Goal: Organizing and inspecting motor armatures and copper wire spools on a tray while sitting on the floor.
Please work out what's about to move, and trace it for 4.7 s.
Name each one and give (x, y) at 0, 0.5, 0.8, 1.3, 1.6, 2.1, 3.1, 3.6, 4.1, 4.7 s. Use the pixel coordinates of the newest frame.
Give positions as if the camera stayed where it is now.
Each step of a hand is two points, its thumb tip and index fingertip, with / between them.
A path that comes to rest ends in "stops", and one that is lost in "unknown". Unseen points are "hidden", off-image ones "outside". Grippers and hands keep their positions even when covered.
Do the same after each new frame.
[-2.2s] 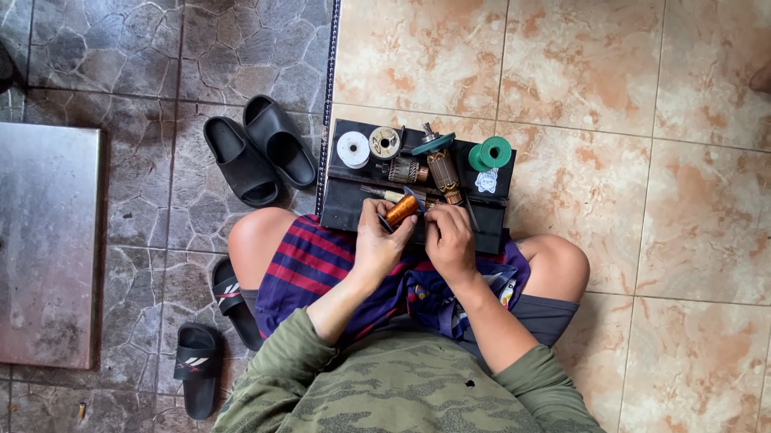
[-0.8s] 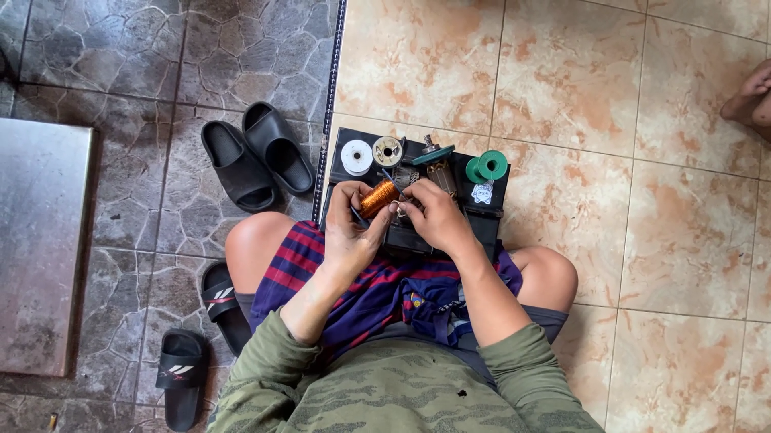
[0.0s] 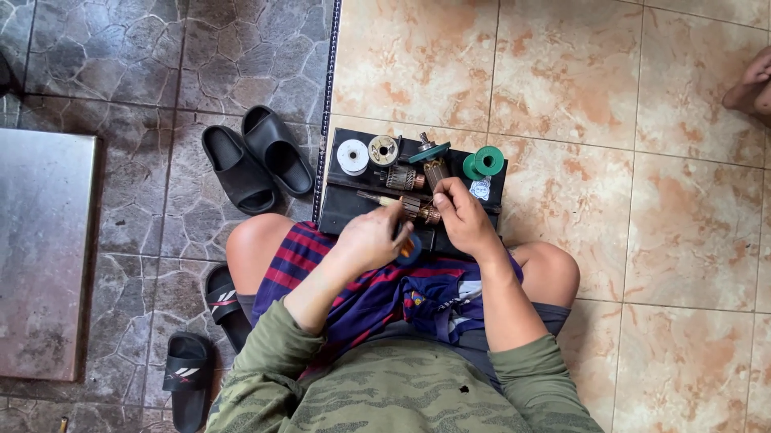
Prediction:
copper wire spool with blue flanges: (404, 242) (383, 191) (378, 190) (407, 239) (393, 180) (390, 195) (390, 186) (375, 190) (395, 187) (386, 187)
left hand: (415, 225)/(400, 222) (401, 196)/(363, 193) (395, 195)/(358, 194) (417, 248)/(392, 229) (406, 181)/(376, 184) (411, 207)/(372, 196) (404, 194)/(371, 186) (396, 199)/(358, 189) (405, 182)/(379, 186) (403, 196)/(364, 186)
right hand: (440, 195)/(435, 194) (413, 203)/(412, 200) (410, 192)/(407, 192) (443, 199)/(441, 203) (419, 214)/(420, 215) (413, 192)/(411, 198) (418, 203)/(420, 206) (409, 224)/(409, 217) (415, 215)/(412, 220) (411, 196)/(410, 204)

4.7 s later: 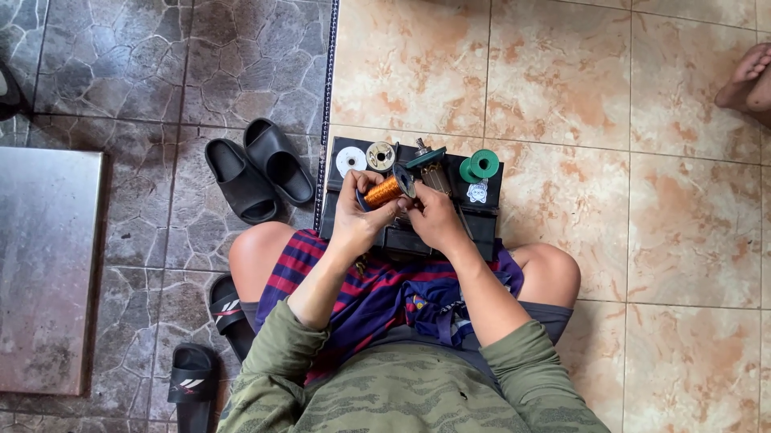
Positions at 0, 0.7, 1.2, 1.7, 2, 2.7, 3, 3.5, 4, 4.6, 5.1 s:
copper wire spool with blue flanges: (383, 191) (400, 184) (393, 202) (394, 216) (406, 196) (394, 240) (393, 238) (389, 186) (403, 197) (405, 242) (409, 224)
left hand: (400, 199)/(362, 191) (412, 179)/(389, 185) (415, 213)/(380, 197) (414, 241)/(386, 207) (404, 191)/(388, 194) (392, 221)/(379, 224) (398, 223)/(386, 221) (385, 181)/(370, 187) (416, 204)/(386, 195) (415, 215)/(403, 222) (424, 225)/(396, 212)
right hand: (409, 200)/(408, 207) (422, 219)/(421, 215) (413, 202)/(410, 213) (444, 208)/(442, 212) (429, 215)/(425, 218) (409, 212)/(408, 206) (431, 221)/(426, 215) (422, 230)/(418, 219) (413, 201)/(416, 201) (449, 200)/(443, 203) (418, 203)/(414, 202)

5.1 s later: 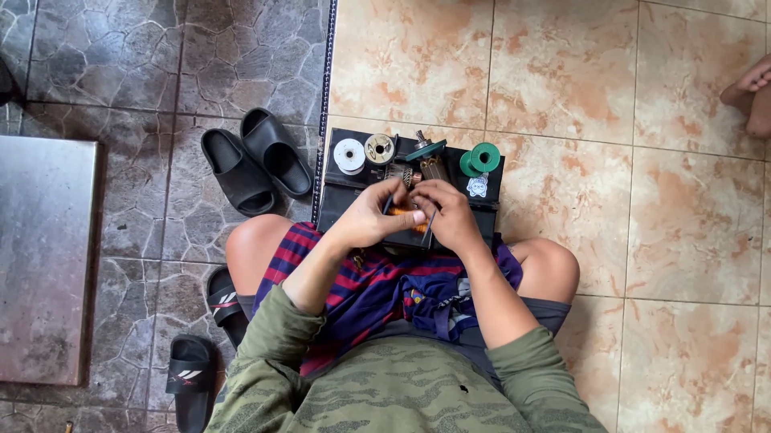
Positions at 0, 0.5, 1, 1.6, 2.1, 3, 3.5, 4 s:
copper wire spool with blue flanges: (407, 219) (401, 189) (384, 180) (410, 231) (393, 178) (376, 177) (412, 223) (404, 186)
left hand: (422, 220)/(395, 206) (395, 177)/(384, 185) (401, 171)/(378, 178) (429, 210)/(414, 210) (388, 190)/(382, 180) (367, 181)/(358, 175) (416, 233)/(410, 212) (405, 195)/(396, 188)
right hand: (417, 197)/(413, 196) (412, 219)/(406, 216) (406, 192)/(400, 193) (427, 204)/(422, 204) (401, 202)/(398, 201) (391, 198)/(387, 199) (429, 211)/(426, 208) (419, 202)/(420, 198)

